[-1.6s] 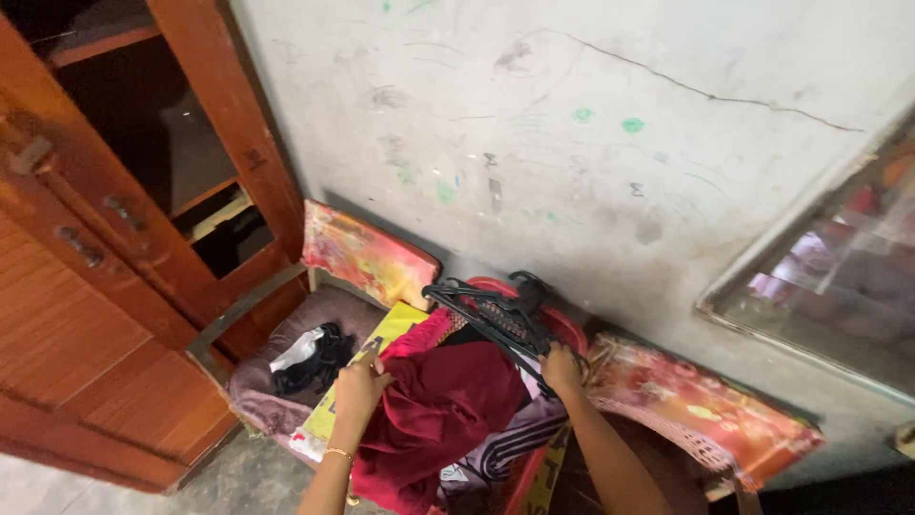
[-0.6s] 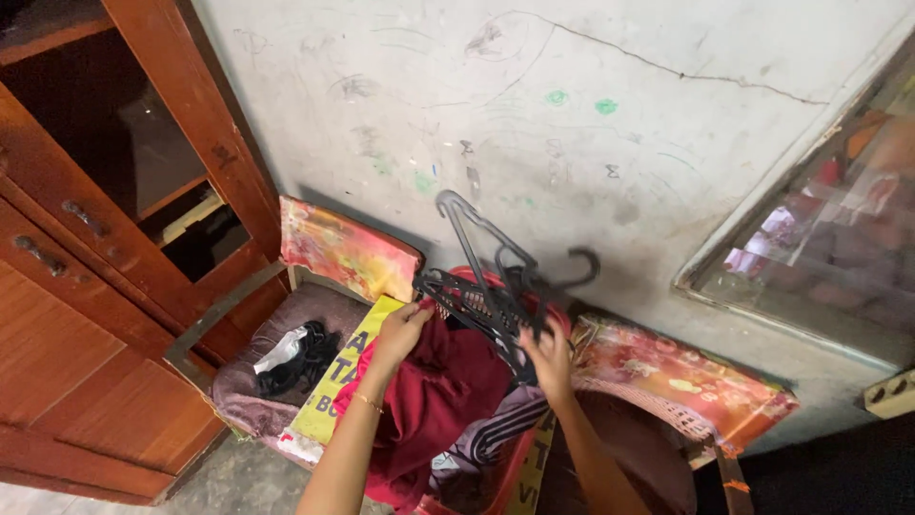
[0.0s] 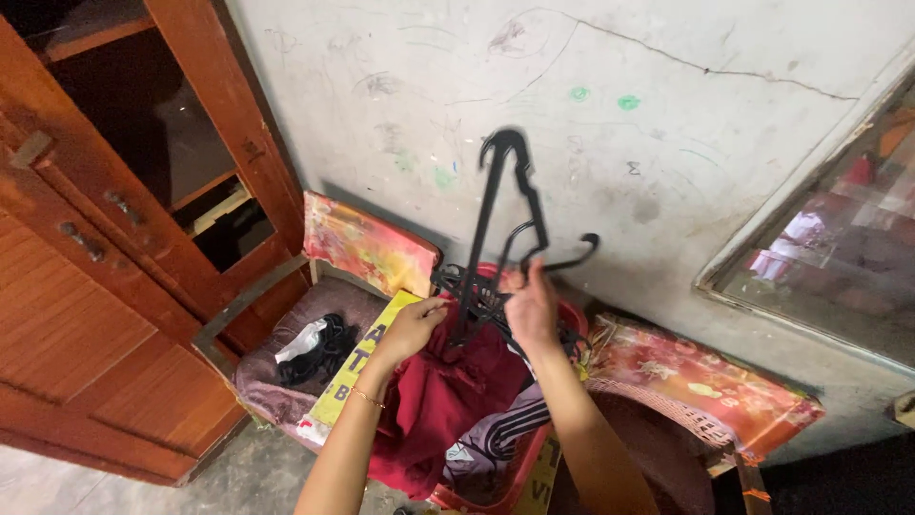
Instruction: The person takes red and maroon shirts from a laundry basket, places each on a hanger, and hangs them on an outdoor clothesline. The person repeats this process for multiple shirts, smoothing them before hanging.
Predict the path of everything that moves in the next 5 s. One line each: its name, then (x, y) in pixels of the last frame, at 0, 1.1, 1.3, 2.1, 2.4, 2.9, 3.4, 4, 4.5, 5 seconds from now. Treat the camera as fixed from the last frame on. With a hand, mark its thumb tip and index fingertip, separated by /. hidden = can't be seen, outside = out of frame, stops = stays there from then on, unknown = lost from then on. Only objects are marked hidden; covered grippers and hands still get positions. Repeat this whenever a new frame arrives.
maroon shirt: (440, 398) (427, 392) (426, 393) (432, 387) (435, 383) (441, 376) (429, 371) (436, 384) (434, 377) (434, 374)
black plastic hanger: (508, 243) (451, 310) (458, 305) (476, 309) (474, 310) (481, 300) (491, 287) (446, 308) (437, 300) (432, 299)
left hand: (446, 311)/(455, 306) (384, 306)/(392, 300) (378, 294)/(388, 293) (397, 318)/(404, 304) (402, 312)/(405, 306) (426, 297)/(422, 287) (361, 300)/(346, 265) (423, 309)/(421, 305) (403, 306)/(405, 301) (390, 300)/(393, 294)
right hand: (543, 257)/(520, 274) (495, 298)/(487, 298) (504, 298)/(499, 300) (528, 293)/(528, 301) (511, 301)/(519, 305) (487, 295)/(491, 302) (511, 281)/(513, 282) (513, 317)/(510, 320) (523, 297)/(525, 280) (530, 294)/(523, 291)

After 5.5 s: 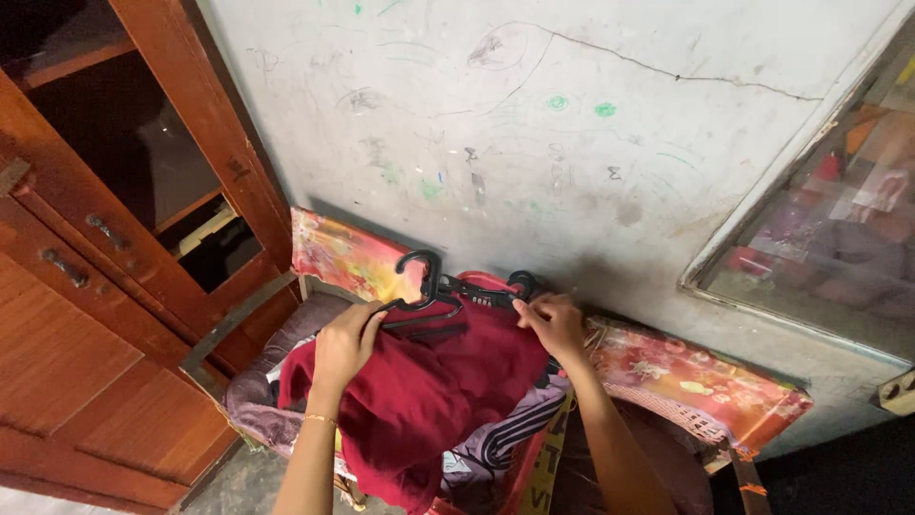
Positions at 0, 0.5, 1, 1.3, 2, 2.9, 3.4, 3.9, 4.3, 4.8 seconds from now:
maroon shirt: (426, 386) (430, 393) (432, 380) (431, 379) (426, 386) (435, 396) (316, 511) outside hidden hidden
black plastic hanger: (425, 310) (435, 309) (426, 300) (418, 296) (419, 302) (437, 311) (220, 472) outside hidden hidden
left hand: (385, 315)/(386, 310) (398, 326)/(384, 308) (370, 321)/(366, 337) (359, 314)/(357, 327) (352, 314)/(351, 324) (373, 345)/(362, 339) outside unknown
right hand: (513, 303)/(517, 321) (497, 313)/(496, 300) (497, 337)/(525, 333) (536, 329)/(553, 323) (539, 278)/(557, 266) (463, 293)/(464, 286) (313, 421)/(308, 403) outside unknown

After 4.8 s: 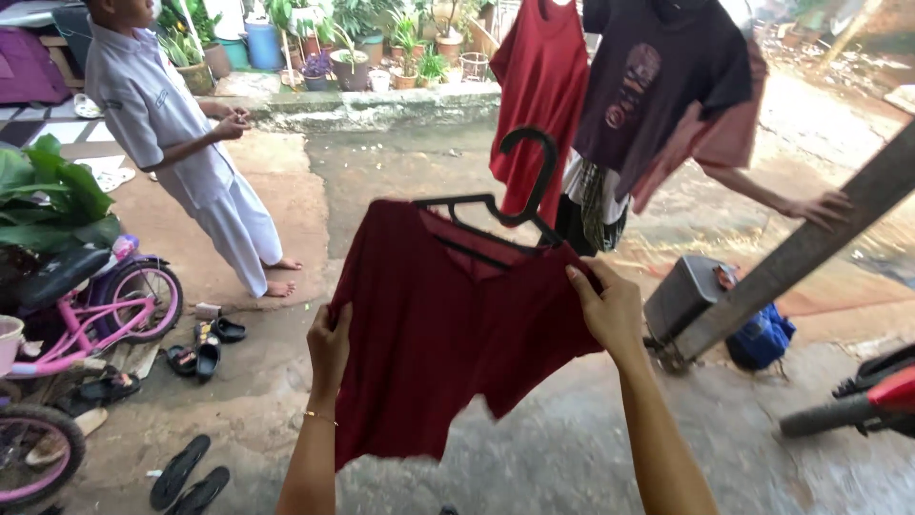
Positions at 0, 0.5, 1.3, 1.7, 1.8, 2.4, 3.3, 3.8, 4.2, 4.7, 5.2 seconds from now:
maroon shirt: (450, 329) (499, 254) (501, 106) (490, 132) (487, 137) (493, 136) (508, 146) (505, 147) (507, 150) (520, 154) (521, 152)
black plastic hanger: (493, 229) (543, 128) outside outside outside outside stops
left hand: (346, 302)/(347, 308) (409, 186)/(405, 173) (440, 53)/(432, 49) (436, 90)/(437, 86) (437, 91)/(438, 88) (428, 104)/(429, 111) (419, 143)/(417, 151) (412, 144)/(415, 149) (404, 145)/(402, 162) (418, 179)/(411, 187) (423, 185)/(415, 192)
right hand: (572, 269)/(574, 261) (598, 172)/(604, 167) outside outside outside (514, 36)/(555, 24) (563, 205)/(568, 208) (513, 215)/(526, 222) (540, 264)/(535, 270) (545, 302)/(540, 297) (530, 274)/(538, 277)

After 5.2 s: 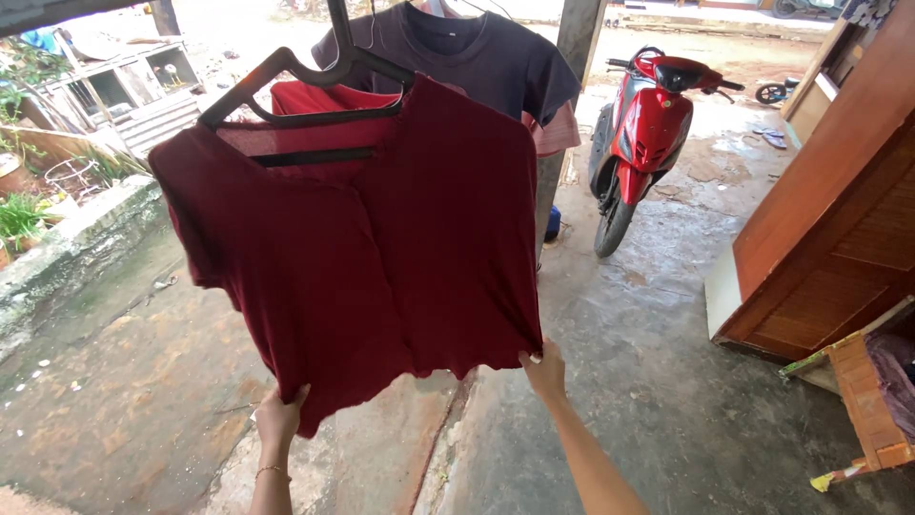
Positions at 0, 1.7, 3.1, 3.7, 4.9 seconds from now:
left hand: (306, 384)/(300, 398) (419, 363)/(422, 361) (390, 382)/(394, 401) (520, 445)/(518, 448) outside
right hand: (523, 350)/(526, 344) (547, 360)/(559, 361) (535, 379)/(539, 383) (614, 420)/(613, 425) outside

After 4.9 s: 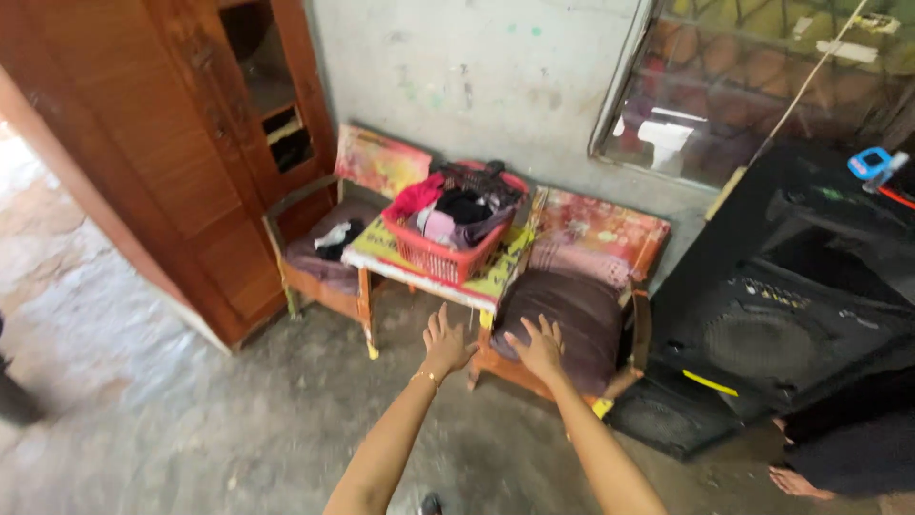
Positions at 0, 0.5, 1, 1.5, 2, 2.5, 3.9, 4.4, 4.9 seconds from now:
lilac garment with black stripes: (479, 229) (479, 229) (479, 229) (466, 213) (477, 169) (470, 214) (473, 139) stops
bright pink garment: (415, 196) (415, 196) (415, 196) (415, 196) (415, 196) (415, 196) (451, 173) (461, 192) (462, 197)
left hand: (478, 348)/(463, 329) (461, 283)/(448, 271) (458, 215)/(451, 211) (470, 207)/(463, 198) (471, 180)/(461, 188) (459, 191)/(454, 193) (480, 127)/(472, 125) (449, 146)/(435, 154) (448, 175)/(451, 175)
right hand: (507, 335)/(522, 320) (485, 281)/(500, 269) (474, 236)/(481, 229) (468, 210)/(472, 210) (490, 141)/(496, 147) (470, 227)/(465, 221) (467, 174)/(476, 161) (481, 168)/(483, 176) (484, 177)/(485, 181)

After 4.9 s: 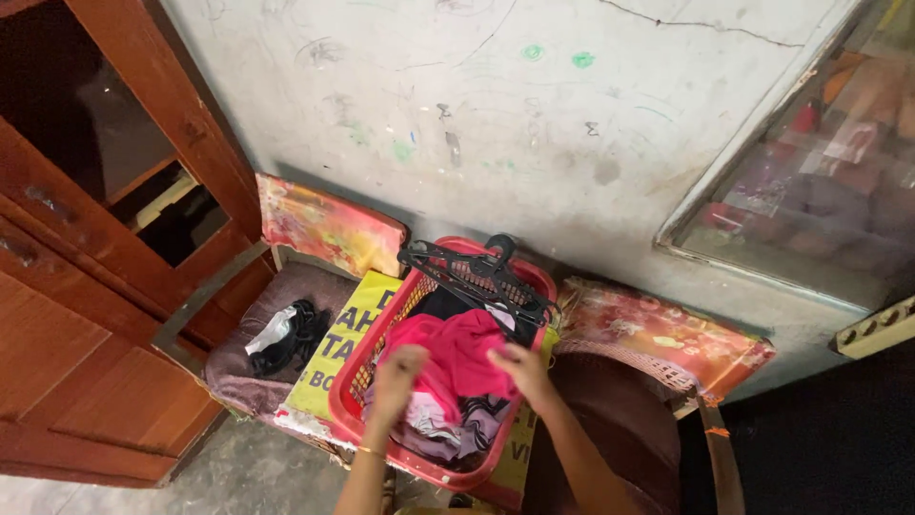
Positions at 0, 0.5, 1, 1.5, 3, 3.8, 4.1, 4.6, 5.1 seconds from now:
bright pink garment: (449, 355) (432, 347) (432, 353) (438, 367) (450, 364) (432, 364) (438, 359) (439, 342) (438, 355)
left hand: (422, 360)/(427, 357) (469, 346)/(451, 339) (471, 371)/(469, 374) (437, 366)/(437, 358) (439, 367)/(425, 344) (426, 350)/(424, 355) (424, 349)/(413, 355) (349, 327)/(318, 320) (421, 377)/(406, 374)
right hand: (488, 356)/(489, 352) (460, 355)/(456, 347) (478, 367)/(487, 326) (462, 358)/(462, 348) (474, 365)/(470, 348) (468, 353)/(469, 333) (477, 343)/(468, 330) (521, 302)/(518, 306) (461, 355)/(461, 345)

